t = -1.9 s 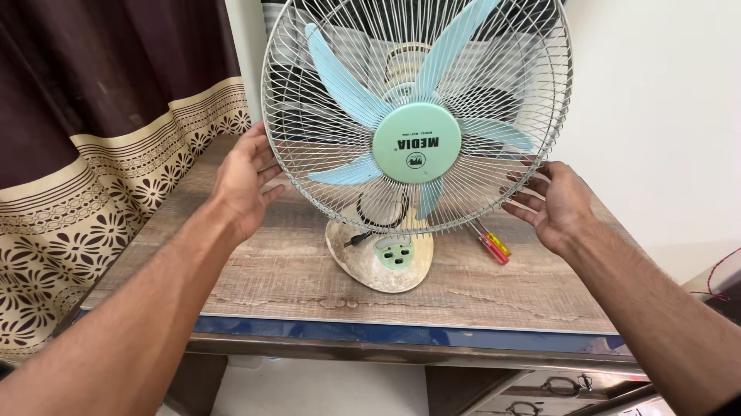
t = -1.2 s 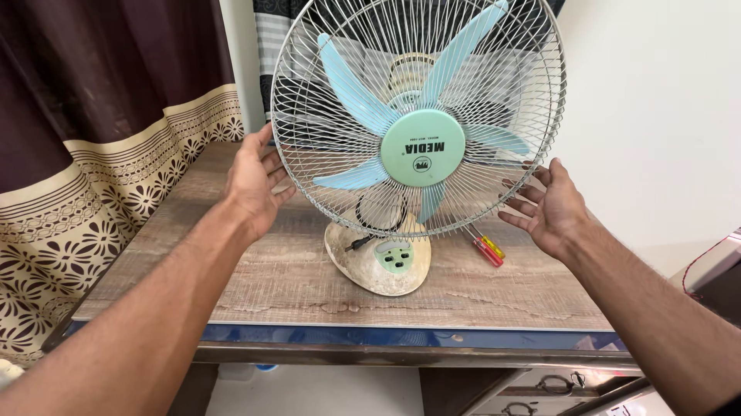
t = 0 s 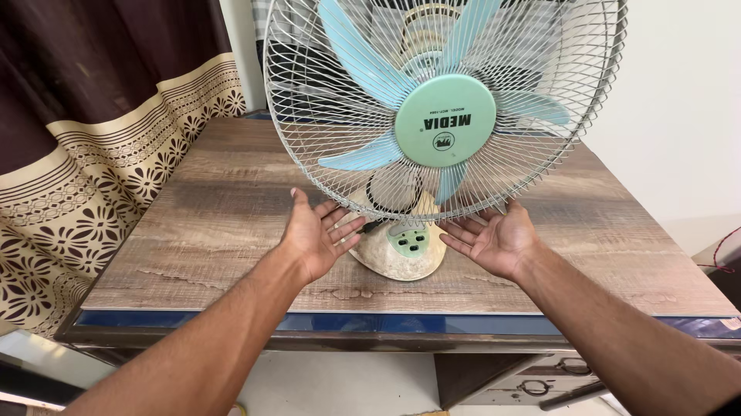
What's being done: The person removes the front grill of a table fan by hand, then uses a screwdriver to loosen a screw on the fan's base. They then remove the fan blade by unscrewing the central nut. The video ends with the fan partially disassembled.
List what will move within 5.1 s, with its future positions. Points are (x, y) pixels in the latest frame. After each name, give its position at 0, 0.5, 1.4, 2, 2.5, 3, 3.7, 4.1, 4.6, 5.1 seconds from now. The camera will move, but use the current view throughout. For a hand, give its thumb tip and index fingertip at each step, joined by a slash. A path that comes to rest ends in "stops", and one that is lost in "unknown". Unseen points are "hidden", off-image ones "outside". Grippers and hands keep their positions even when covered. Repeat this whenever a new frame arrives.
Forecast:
table fan with blue blades: (438, 120) (425, 118) (452, 126) (456, 120) (452, 124) (428, 133) (428, 133) (424, 128) (413, 112) (407, 105)
red-handled screwdriver: (503, 227) (503, 227) (503, 227) (502, 223) (485, 237) (369, 268) (240, 216) (242, 197) (250, 183) (252, 179)
left hand: (293, 191)/(334, 205) (311, 203)/(331, 203) (368, 226)/(337, 203) (365, 217)/(339, 203) (354, 219)/(343, 202) (335, 221)/(343, 213) (222, 202)/(232, 211) (228, 185)/(241, 197) (236, 172)/(251, 180) (241, 170)/(254, 178)
right hand: (510, 193)/(466, 202) (510, 195)/(479, 202) (503, 209)/(499, 204) (504, 236)/(499, 227) (477, 226)/(473, 231) (372, 250)/(365, 257) (333, 238)/(332, 243) (362, 217)/(354, 214) (360, 202)/(351, 207) (361, 204)/(349, 208)

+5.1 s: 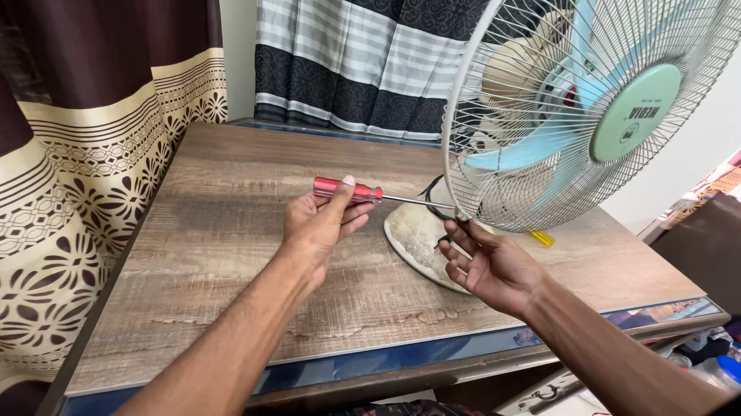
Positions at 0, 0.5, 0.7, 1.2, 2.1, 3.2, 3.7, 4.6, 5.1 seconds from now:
table fan with blue blades: (573, 120) (576, 123) (575, 123) (571, 122) (565, 140) (563, 146) (559, 148) (565, 148) (566, 145)
red-handled screwdriver: (372, 194) (375, 202) (371, 202) (377, 199) (379, 199) (380, 207) stops
left hand: (350, 184)/(359, 194) (352, 191)/(359, 198) (349, 190)/(356, 198) (358, 187)/(363, 194) (368, 179)/(363, 195) (365, 194)/(353, 200) (368, 191)/(356, 199) (359, 190)/(359, 193) (364, 181)/(353, 200)
right hand: (475, 220)/(460, 224) (477, 221)/(465, 225) (477, 221)/(464, 224) (475, 221)/(460, 223) (464, 231)/(450, 236) (454, 237)/(443, 242) stops

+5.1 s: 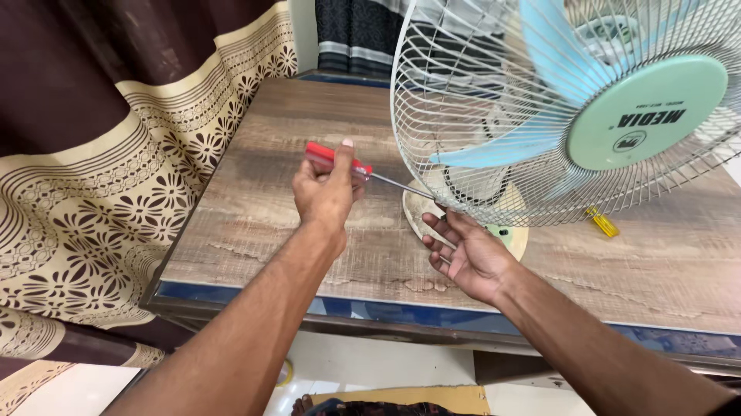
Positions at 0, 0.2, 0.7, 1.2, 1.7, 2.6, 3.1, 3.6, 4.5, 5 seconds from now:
red-handled screwdriver: (362, 171) (357, 177) (366, 172) (368, 169) (375, 166) (379, 173) (369, 177) (380, 180) (374, 192) (383, 187)
left hand: (348, 142)/(342, 160) (339, 152)/(331, 160) (335, 156)/(352, 154) (360, 144)/(357, 158) (363, 123)/(373, 147) (383, 142)/(362, 164) (360, 136)/(370, 175) (375, 176)/(389, 175) (348, 180)/(359, 181) (362, 166)/(363, 186)
right hand: (449, 213)/(440, 213) (447, 212)/(436, 213) (455, 215)/(452, 218) (455, 214)/(450, 217) (457, 214)/(450, 219) (461, 217)/(453, 220) (455, 213)/(448, 216) (432, 212)/(423, 215) (414, 198)/(404, 207) (412, 196)/(403, 201)

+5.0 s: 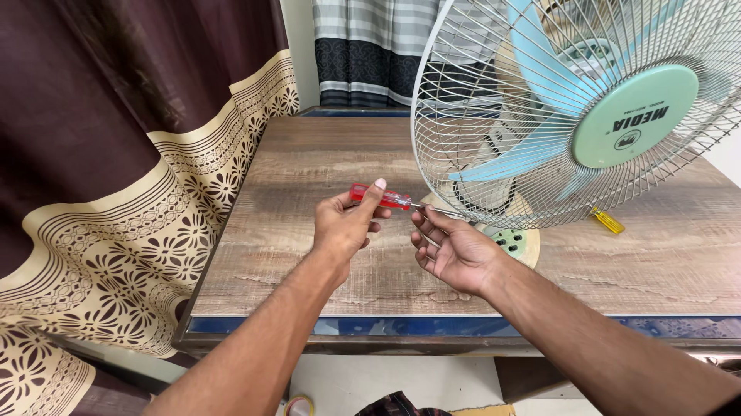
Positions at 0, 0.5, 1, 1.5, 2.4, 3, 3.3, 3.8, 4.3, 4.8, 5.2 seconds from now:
left hand: (383, 185)/(384, 203) (385, 179)/(385, 204) (381, 205)/(384, 198) (382, 195)/(380, 211) (376, 193)/(358, 198) (382, 191)/(372, 206) (375, 189)/(371, 216) (380, 199)/(370, 193) (381, 190)/(376, 207) (381, 186)/(376, 225) (381, 205)/(369, 188)

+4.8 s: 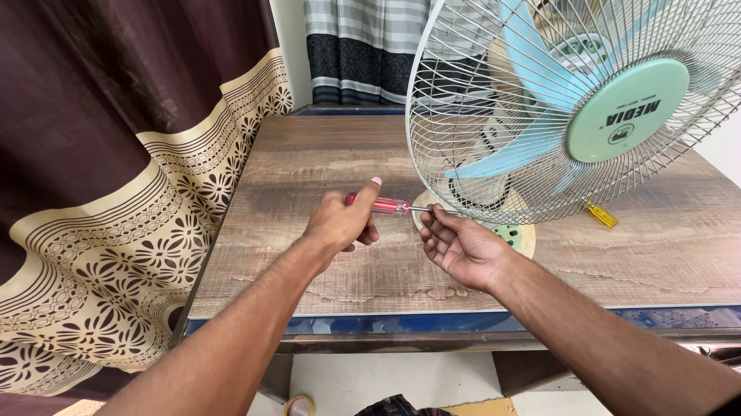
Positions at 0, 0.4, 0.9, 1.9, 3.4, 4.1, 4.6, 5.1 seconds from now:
left hand: (375, 184)/(372, 224) (376, 204)/(364, 186) (377, 195)/(377, 207) (374, 195)/(378, 190) (372, 189)/(369, 201) (368, 177)/(371, 220) (374, 199)/(374, 193) (379, 180)/(373, 224)

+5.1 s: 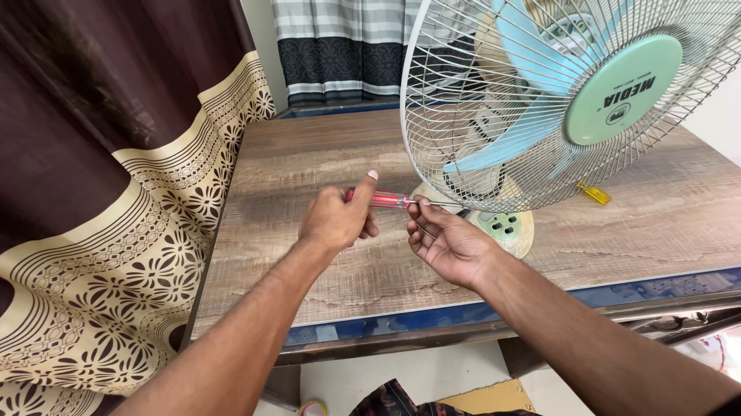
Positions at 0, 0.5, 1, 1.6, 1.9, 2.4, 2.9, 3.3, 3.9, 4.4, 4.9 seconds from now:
left hand: (375, 177)/(372, 222) (370, 191)/(355, 170) (371, 182)/(365, 201) (362, 177)/(358, 205) (370, 204)/(370, 188) (374, 178)/(367, 206) (378, 203)/(365, 181) (377, 191)/(372, 196) (368, 176)/(364, 213) (373, 199)/(371, 188) (381, 182)/(375, 217)
right hand: (423, 201)/(416, 204) (423, 200)/(415, 201) (431, 200)/(425, 203) (439, 204)/(431, 203) (440, 203)/(430, 203) (445, 201)/(439, 203) (443, 203)/(437, 203) (446, 202)/(440, 204) (444, 203)/(438, 204) (445, 200)/(438, 203) (434, 199)/(427, 202)

